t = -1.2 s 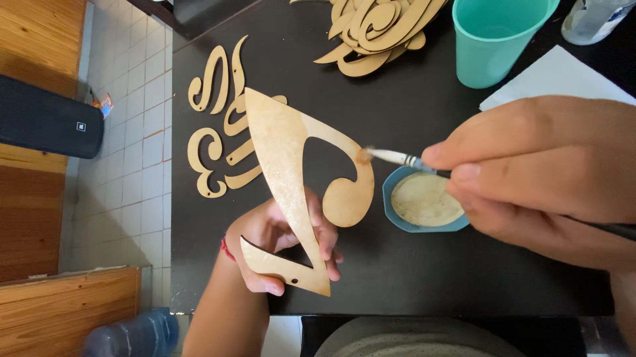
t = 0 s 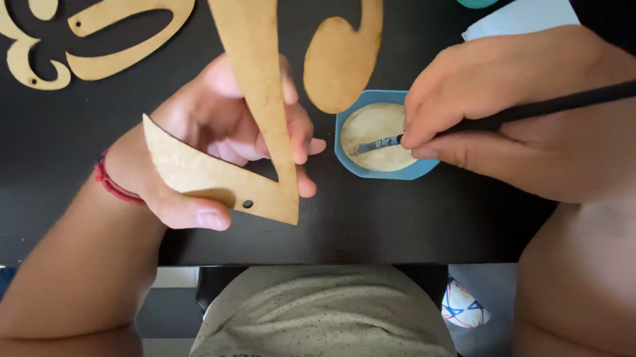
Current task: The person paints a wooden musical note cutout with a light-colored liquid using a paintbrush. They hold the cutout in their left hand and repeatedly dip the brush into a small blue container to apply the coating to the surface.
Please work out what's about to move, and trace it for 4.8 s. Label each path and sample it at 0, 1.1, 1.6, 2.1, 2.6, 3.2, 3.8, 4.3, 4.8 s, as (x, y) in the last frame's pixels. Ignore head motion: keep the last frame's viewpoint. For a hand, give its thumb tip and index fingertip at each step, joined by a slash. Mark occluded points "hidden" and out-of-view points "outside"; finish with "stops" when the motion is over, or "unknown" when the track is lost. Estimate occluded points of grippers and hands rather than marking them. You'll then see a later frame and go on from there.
wooden musical note cutout: (260, 69) (268, 61) (279, 109) (259, 101) (279, 122) (256, 119) (254, 112) (245, 111) (91, 146)
black-handled paintbrush: hidden (543, 101) (535, 86) (529, 142) (539, 117) (504, 164) (510, 178) (520, 196) (455, 193)
left hand: (223, 225)/(288, 92) (199, 250)/(293, 149) (187, 260)/(284, 187) (178, 250)/(277, 173) (186, 265)/(286, 194) (170, 263)/(275, 190) (168, 258)/(273, 186) (158, 254)/(264, 181) (85, 311)/(178, 229)

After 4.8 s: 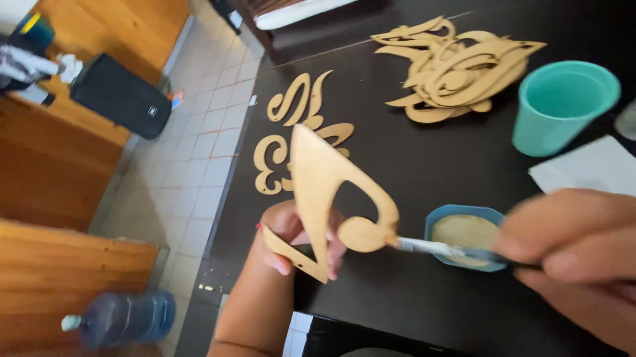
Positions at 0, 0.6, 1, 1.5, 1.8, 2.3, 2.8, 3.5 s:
wooden musical note cutout: (313, 201) (318, 178) (320, 178) (330, 174) (335, 176) (349, 180) (312, 160) (357, 182)
black-handled paintbrush: (502, 261) (505, 219) (469, 222) (421, 267) (453, 229) (431, 245) (484, 214) (528, 189)
left hand: (286, 272)/(334, 238) (294, 255)/(334, 217) (299, 260)/(342, 214) (309, 257)/(349, 208) (311, 260)/(353, 212) (317, 260)/(363, 214) (274, 200)/(305, 190) (330, 200)/(335, 205)
right hand: (541, 280)/(559, 269) (503, 234)/(528, 231) (474, 253)/(485, 244) (447, 305)/(447, 303) (471, 287)/(466, 274) (454, 290)/(455, 277) (499, 223)/(523, 241) (550, 210)/(590, 226)

